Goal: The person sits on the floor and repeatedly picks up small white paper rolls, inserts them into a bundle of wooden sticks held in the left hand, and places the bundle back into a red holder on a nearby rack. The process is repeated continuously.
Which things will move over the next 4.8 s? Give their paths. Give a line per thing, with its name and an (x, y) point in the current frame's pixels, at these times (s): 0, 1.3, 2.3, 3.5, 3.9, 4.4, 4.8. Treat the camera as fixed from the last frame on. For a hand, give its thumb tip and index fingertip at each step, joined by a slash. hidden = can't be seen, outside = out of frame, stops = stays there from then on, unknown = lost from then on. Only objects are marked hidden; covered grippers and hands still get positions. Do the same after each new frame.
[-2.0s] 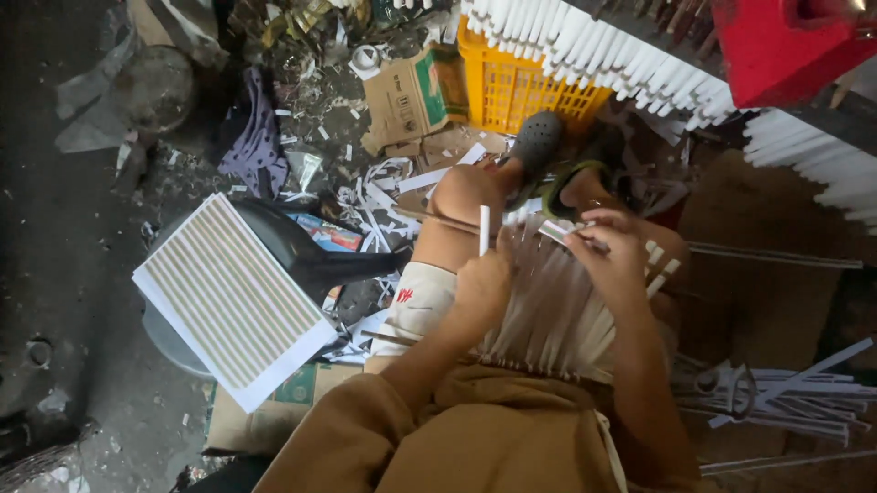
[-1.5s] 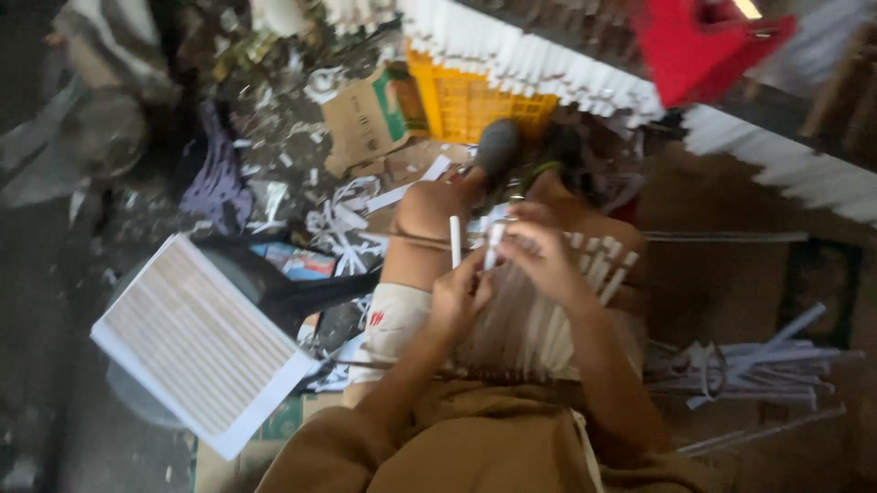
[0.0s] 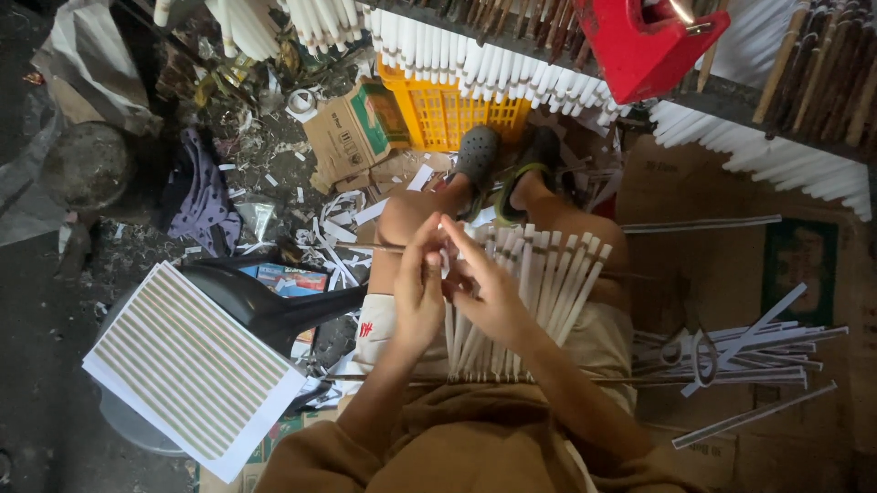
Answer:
bunch of white candles strung on a stick: (518, 304) (499, 303) stops
small gold-striped paper label: hidden (512, 235) (503, 241) (486, 269) hidden hidden hidden
left hand: (434, 249)/(435, 212) (474, 286)/(477, 267) (489, 280)/(477, 239) (496, 289)/(501, 267) (487, 271)/(494, 269) (455, 264)/(445, 292) (444, 264)/(456, 272)
right hand: (447, 284)/(450, 221) (521, 241)/(528, 232) (517, 248)/(524, 240) (491, 276)/(493, 262) (553, 205)/(570, 159) outside/(673, 13) (714, 48)/(714, 59)

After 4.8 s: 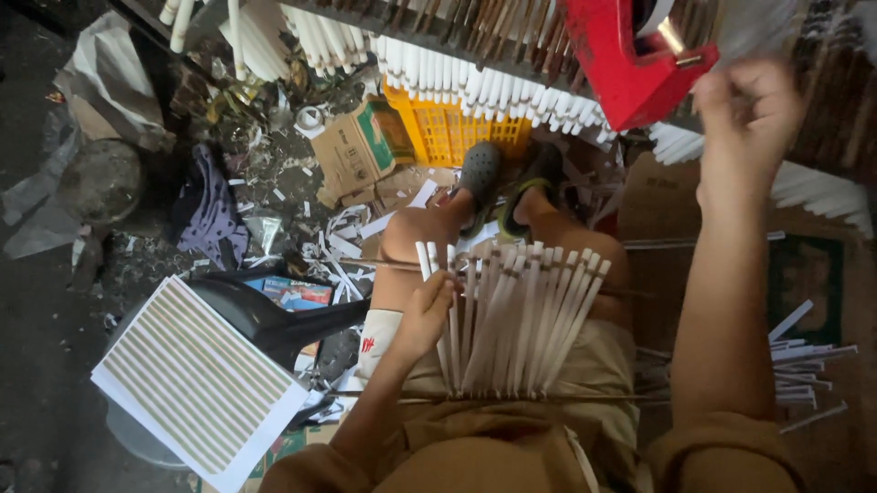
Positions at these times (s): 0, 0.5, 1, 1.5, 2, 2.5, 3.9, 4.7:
red tape dispenser: (633, 62) (618, 39) (630, 54) stops
left hand: (449, 281)/(460, 289) (456, 287)/(466, 296) (466, 287)/(464, 281) (460, 275)/(488, 271) (420, 264)/(450, 259) (460, 278)/(477, 268) (470, 294)/(468, 273) (473, 305)/(467, 284)
right hand: (710, 77)/(710, 87) outside (641, 97)/(733, 47) (460, 301)/(468, 305) (486, 301)/(497, 320) (465, 312)/(481, 316) (469, 266)/(475, 256) (464, 287)/(473, 283)

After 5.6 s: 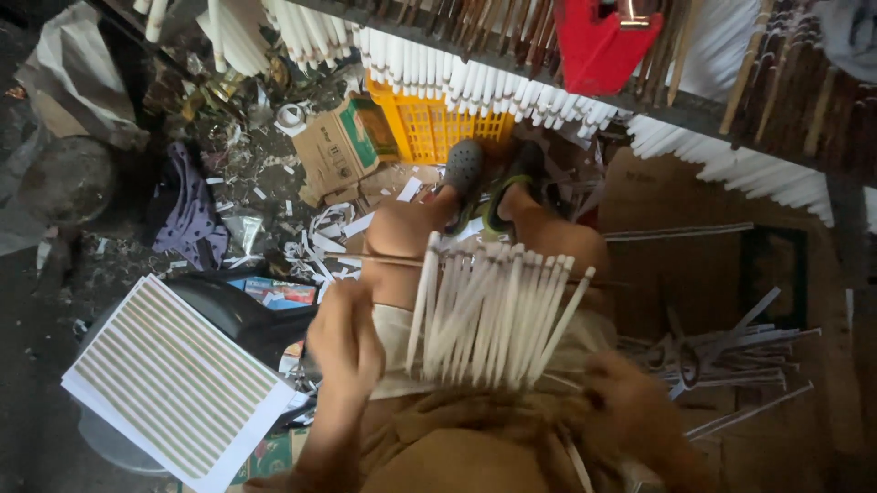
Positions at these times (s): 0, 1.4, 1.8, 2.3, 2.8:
bunch of white candles strung on a stick: (493, 312) outside outside outside outside
brown wooden stick: (397, 262) (472, 267) stops
left hand: (353, 301)/(372, 299) (497, 274)/(486, 268) (502, 275)/(485, 269) stops
right hand: (578, 404)/(582, 386) outside (726, 24)/(719, 18) (697, 5)/(722, 3) (779, 25)/(833, 9)

